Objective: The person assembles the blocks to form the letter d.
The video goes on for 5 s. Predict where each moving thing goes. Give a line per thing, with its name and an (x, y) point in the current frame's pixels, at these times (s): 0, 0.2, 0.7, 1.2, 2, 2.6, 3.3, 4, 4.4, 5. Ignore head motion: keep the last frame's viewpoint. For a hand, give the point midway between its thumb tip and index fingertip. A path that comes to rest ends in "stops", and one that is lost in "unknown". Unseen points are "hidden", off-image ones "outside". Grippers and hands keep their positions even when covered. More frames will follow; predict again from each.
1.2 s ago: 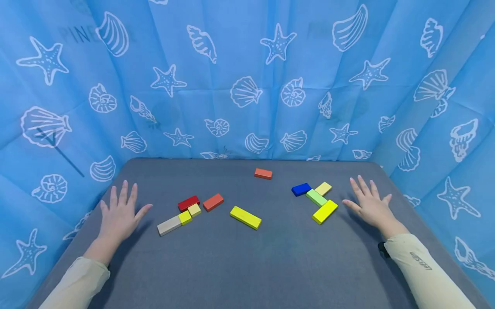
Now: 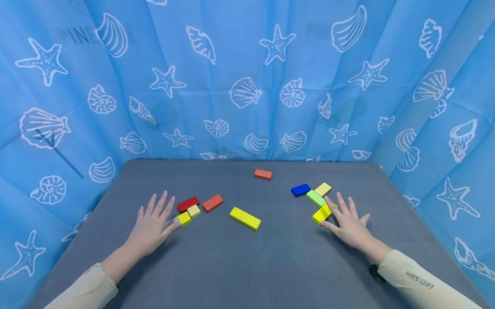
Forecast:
long yellow block: (323, 212) (323, 212) (323, 212) (323, 212) (324, 211) (322, 215) (290, 234) (275, 249) (273, 255) (274, 256)
left hand: (182, 212) (193, 217) (227, 228) (245, 229) unknown
right hand: (327, 210) (324, 212) (319, 215) (318, 216) (321, 215) (320, 221) (291, 244) (280, 257) (280, 263) (282, 267)

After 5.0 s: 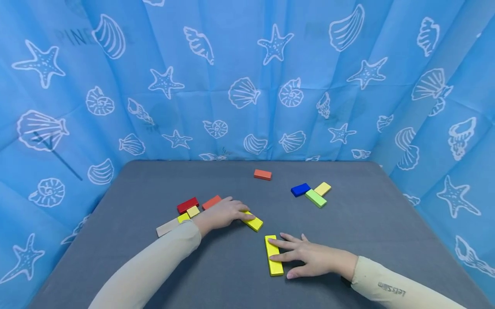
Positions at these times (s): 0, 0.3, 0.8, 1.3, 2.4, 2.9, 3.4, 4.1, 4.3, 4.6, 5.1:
long yellow block: (250, 219) (259, 219) (263, 219) (268, 221) stops
left hand: (252, 219) (261, 219) (266, 230) (268, 230) (285, 247) (284, 251) stops
right hand: (282, 267) (282, 267) (282, 267) (282, 266) (307, 222) (322, 206) (322, 206) (317, 208) stops

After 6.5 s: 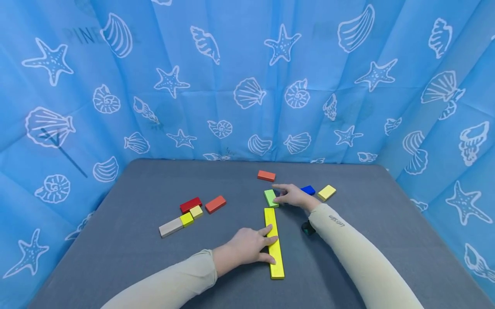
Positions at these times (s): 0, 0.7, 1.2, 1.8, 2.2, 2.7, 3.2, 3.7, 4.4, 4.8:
pale yellow rectangular block: (327, 192) (327, 192) (327, 192) (327, 192) (327, 192) (327, 192) (327, 192) (326, 192) (315, 182) (285, 181)
right hand: (277, 193) (273, 197) (273, 198) (275, 196) (282, 196) (307, 184) (334, 183) (332, 190) (320, 180) (291, 178)

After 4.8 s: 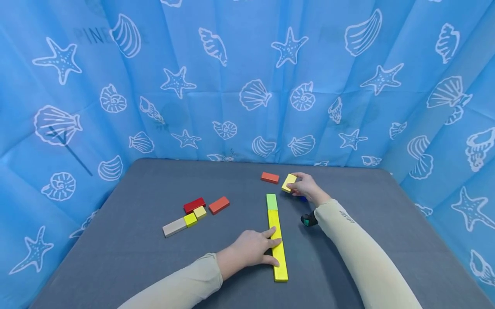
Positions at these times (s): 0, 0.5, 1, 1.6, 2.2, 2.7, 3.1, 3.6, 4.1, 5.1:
pale yellow rectangular block: (289, 183) (278, 179) (269, 183) stops
orange block: (270, 178) (265, 176) (255, 175) stops
left hand: (286, 255) (285, 255) (285, 255) (286, 255) (286, 255) (286, 255) (286, 254) (277, 243) (277, 199) (308, 209)
right hand: (295, 180) (284, 175) (274, 180) (276, 185) (276, 185) (281, 184) (304, 184) (305, 204) (282, 255) (281, 260)

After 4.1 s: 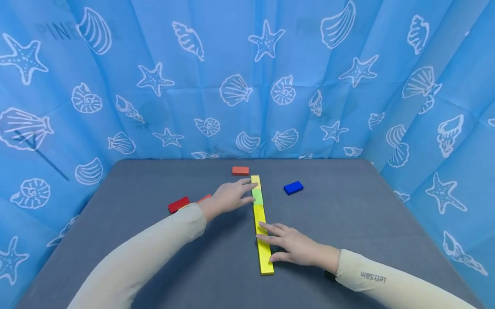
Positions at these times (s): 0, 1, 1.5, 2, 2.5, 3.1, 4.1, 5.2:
blue block: (293, 187) (293, 191) (290, 192) (269, 193) (241, 204) stops
left hand: (261, 194) (293, 202) (293, 197) (271, 199) (246, 211) stops

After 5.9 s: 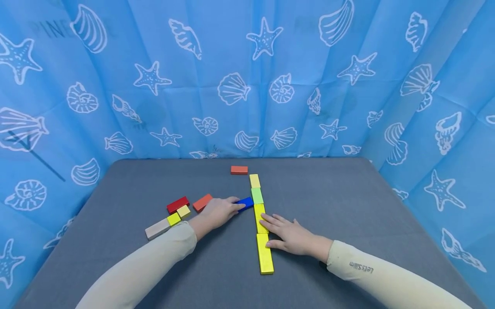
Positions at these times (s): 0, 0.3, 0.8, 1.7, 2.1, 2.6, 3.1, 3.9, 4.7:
orange block: (203, 203) (203, 203) (203, 203) (203, 203) (203, 203) (203, 203) (203, 203) (205, 201) (223, 210)
left hand: (247, 211) (247, 211) (247, 211) (246, 210) (246, 208) (241, 208) (197, 207) (212, 209) (231, 218)

